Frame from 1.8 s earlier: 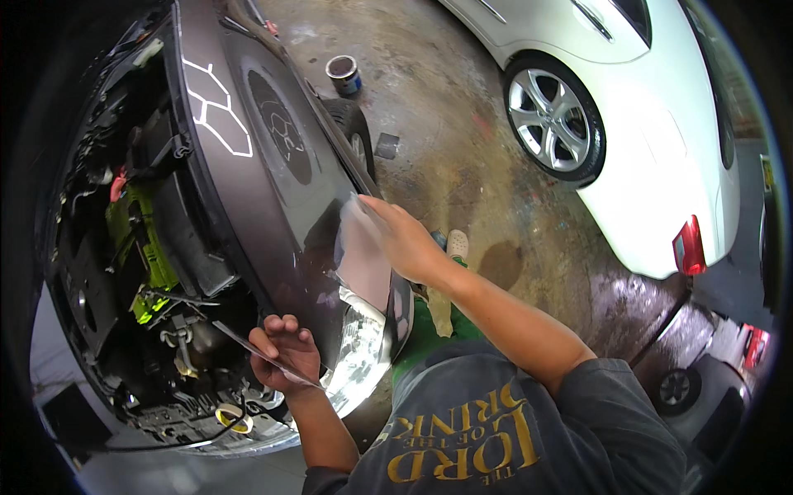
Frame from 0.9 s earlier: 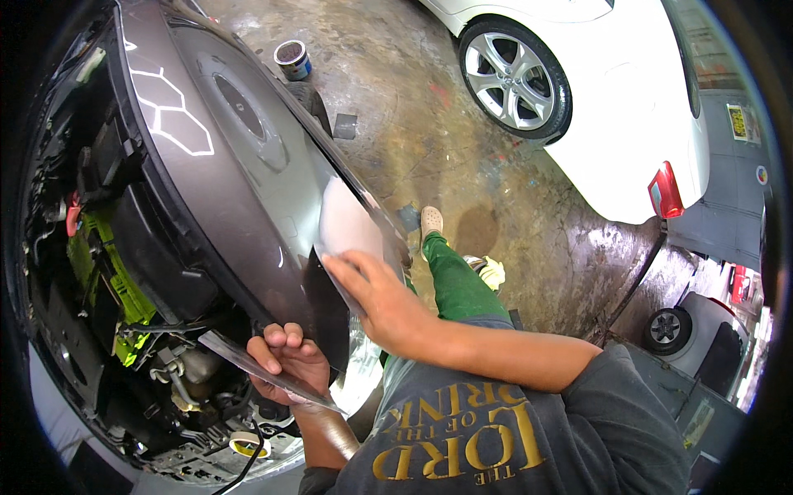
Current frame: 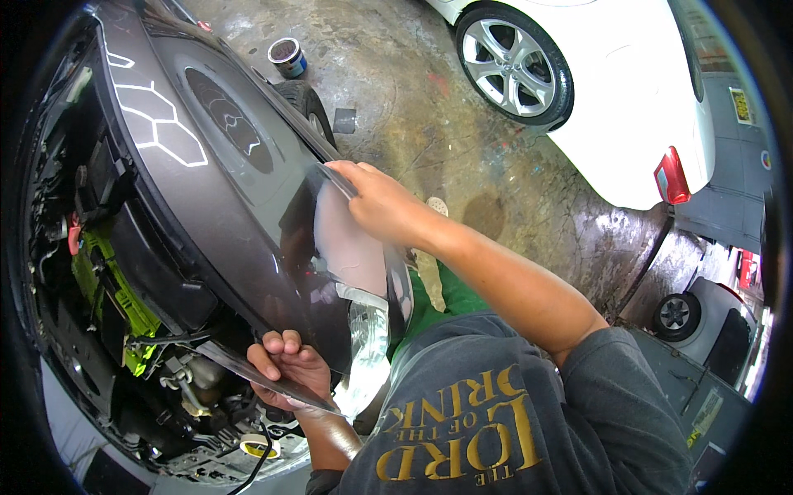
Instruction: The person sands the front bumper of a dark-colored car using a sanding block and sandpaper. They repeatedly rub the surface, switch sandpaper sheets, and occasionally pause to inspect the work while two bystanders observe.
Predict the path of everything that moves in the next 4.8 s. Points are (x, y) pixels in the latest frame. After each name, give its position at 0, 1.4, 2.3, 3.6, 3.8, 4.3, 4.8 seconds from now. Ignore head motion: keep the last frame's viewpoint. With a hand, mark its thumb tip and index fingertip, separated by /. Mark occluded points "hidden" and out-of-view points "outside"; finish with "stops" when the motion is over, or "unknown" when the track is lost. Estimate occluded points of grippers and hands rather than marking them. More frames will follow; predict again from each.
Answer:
light gray metal filler spreader: (338, 181) (371, 293) (569, 344) (597, 344) (601, 362) (511, 357) (443, 346)
dark metal plate with pink filler: (263, 376) (266, 374) (532, 318) (572, 380) (578, 389) (386, 448) (320, 420)
left hand: (254, 377)/(275, 382) (254, 375)/(271, 379) (533, 319)/(526, 305) (573, 388)/(566, 375) (580, 398)/(571, 388) (390, 449)/(384, 428) (313, 425)/(315, 402)
right hand: (360, 198)/(331, 166) (411, 316)/(368, 278) (560, 359)/(570, 351) (584, 362)/(591, 357) (586, 381)/(594, 382) (514, 368)/(511, 349) (442, 361)/(445, 345)

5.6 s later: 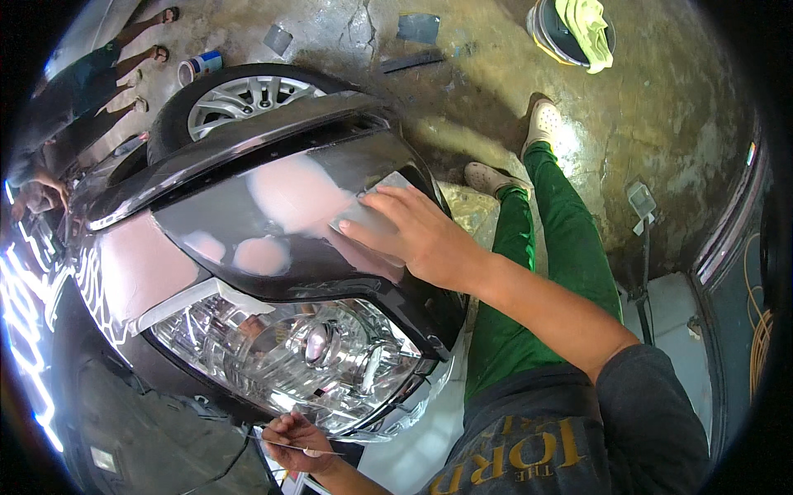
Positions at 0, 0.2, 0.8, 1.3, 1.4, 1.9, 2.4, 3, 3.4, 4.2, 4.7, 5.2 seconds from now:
light gray metal filler spreader: (375, 217) (373, 214) (387, 216) (394, 236) (407, 251) (373, 231) (393, 256) (398, 261) (434, 294) (362, 224) (393, 258) (358, 220)
dark metal plate with pink filler: (291, 444) (293, 449) (293, 450) (287, 452) (289, 452) (292, 450) (287, 450) (284, 433) (325, 334) (276, 446) (277, 456) (276, 455)
left hand: (262, 443)/(287, 444) (261, 446)/(284, 446) (259, 446)/(281, 445) (261, 449)/(280, 447) (262, 450)/(280, 448) (259, 445)/(281, 445) (263, 447)/(281, 447) (262, 442)/(277, 425) (322, 352)/(290, 330) (267, 448)/(282, 446) (264, 447)/(278, 457) (265, 446)/(277, 455)
right hand: (388, 245)/(346, 229) (386, 246)/(345, 230) (397, 250)/(361, 233) (403, 266)/(366, 260) (413, 281)/(378, 280) (379, 273)/(342, 248) (395, 289)/(361, 276) (406, 291)/(368, 287) (447, 345)/(410, 345) (373, 255)/(329, 235) (405, 285)/(368, 282) (369, 251)/(328, 233)

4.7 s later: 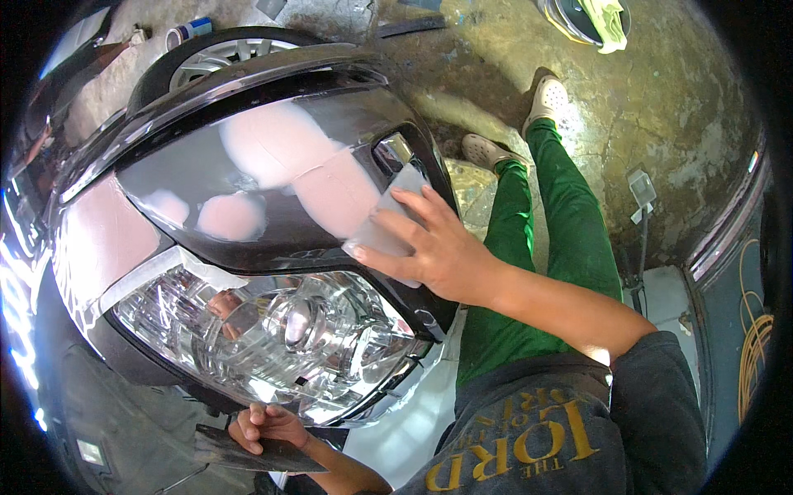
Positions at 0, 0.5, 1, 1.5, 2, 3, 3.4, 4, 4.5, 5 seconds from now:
light gray metal filler spreader: (389, 225) (351, 177) (415, 234) (359, 159) (411, 213) (393, 188) (459, 253) outside hidden outside
dark metal plate with pink filler: (258, 452) (257, 450) (256, 453) (253, 453) (254, 455) (251, 443) (247, 442) (456, 466) outside hidden
left hand: (244, 442)/(259, 452) (245, 441)/(258, 451) (241, 442)/(256, 452) (237, 439)/(251, 452) (238, 445)/(252, 454) (246, 439)/(253, 440) (241, 438)/(250, 441) (394, 481)/(421, 437) outside unknown
right hand: (402, 258)/(360, 253) (363, 215)/(313, 191) (425, 266)/(384, 263) (380, 199)/(332, 190) (424, 249)/(383, 251) (418, 207)/(377, 193) (476, 278)/(443, 270) outside unknown

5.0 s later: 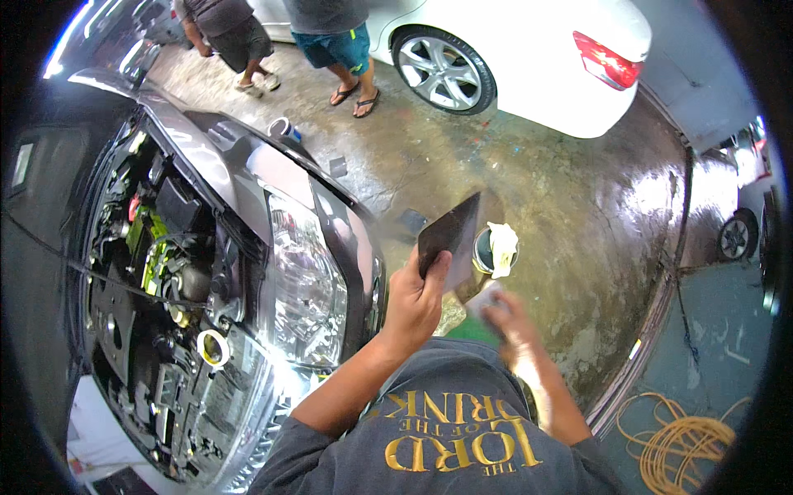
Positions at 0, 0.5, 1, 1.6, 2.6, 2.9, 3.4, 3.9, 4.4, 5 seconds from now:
light gray metal filler spreader: (484, 301) (580, 248) (587, 197) (575, 176) (566, 178) (556, 178) (578, 188) (564, 199) (568, 184) (477, 154)
dark metal plate with pink filler: (450, 243) (542, 238) (555, 213) (544, 193) (598, 309) (596, 345) (606, 344) (614, 347) (596, 337) (500, 256)
left hand: (444, 259)/(444, 250) (537, 229)/(534, 229) (550, 204)/(543, 207) (545, 197)/(530, 194) (606, 323)/(591, 323) (607, 357)/(587, 359) (618, 360)/(597, 356) (627, 360)/(605, 358) (608, 348)/(589, 352) (508, 261)/(498, 269)
right hand: (483, 336)/(482, 313) (583, 272)/(574, 253) (584, 185)/(576, 179) (574, 167)/(565, 159) (565, 174)/(557, 160) (556, 171)/(549, 158) (576, 182)/(568, 171) (563, 192)/(554, 184) (565, 179)/(558, 169) (477, 148)/(475, 146)

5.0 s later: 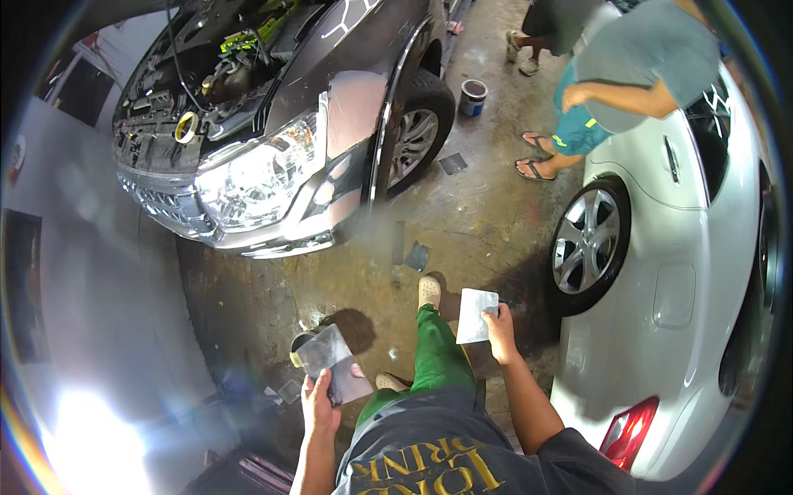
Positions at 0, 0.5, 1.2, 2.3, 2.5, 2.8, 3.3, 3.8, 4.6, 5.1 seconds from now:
light gray metal filler spreader: (477, 316) (458, 252) (444, 190) (461, 182) (462, 184) (464, 181) (428, 222) (443, 211) (452, 204) (384, 154)
dark metal plate with pink filler: (333, 365) (383, 307) (404, 260) (423, 237) (423, 238) (416, 225) (383, 193) (348, 216) (401, 234) (419, 240)
dark curved fender flare: (390, 111) (390, 111) (390, 111) (390, 111) (390, 111) (390, 111) (390, 111) (390, 111) (398, 119) (425, 63)
left hand: (326, 373)/(322, 365) (378, 310)/(377, 302) (402, 253)/(402, 254) (419, 244)/(417, 241) (419, 244)/(417, 241) (409, 232)/(407, 229) (379, 199)/(377, 186) (351, 232)/(345, 219) (394, 242)/(393, 237) (421, 243)/(422, 237)
right hand: (483, 314)/(487, 310) (464, 256)/(465, 247) (444, 190)/(452, 184) (452, 182)/(452, 177) (451, 184)/(452, 178) (464, 186)/(470, 178) (435, 231)/(422, 229) (447, 221)/(438, 212) (443, 220)/(451, 204) (382, 171)/(385, 151)

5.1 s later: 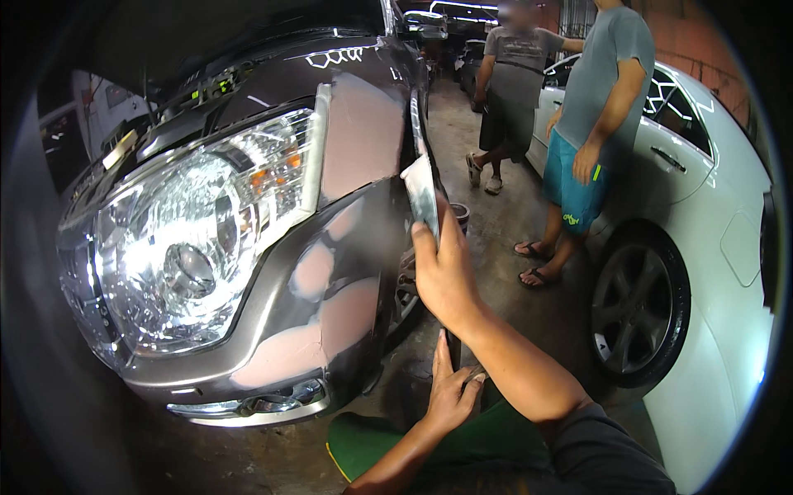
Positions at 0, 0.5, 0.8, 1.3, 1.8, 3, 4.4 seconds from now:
light gray metal filler spreader: (421, 192) (419, 154) (413, 142) (394, 180) (411, 134) (402, 202) (441, 219)
dark curved fender flare: (420, 142) (452, 294) (451, 306) (429, 179) (451, 303) (424, 180) (403, 180)
left hand: (480, 378)/(475, 370) (484, 376)/(479, 371) (481, 377)/(478, 371) (484, 378)/(483, 367) (481, 379)/(474, 375) (481, 379)/(476, 372) (464, 383)/(461, 375)
right hand: (420, 227)/(422, 187) (415, 180)/(421, 154) (407, 174)/(412, 145) (400, 217)/(404, 180) (410, 167)/(416, 145) (415, 229)/(412, 194) (451, 258)/(454, 216)

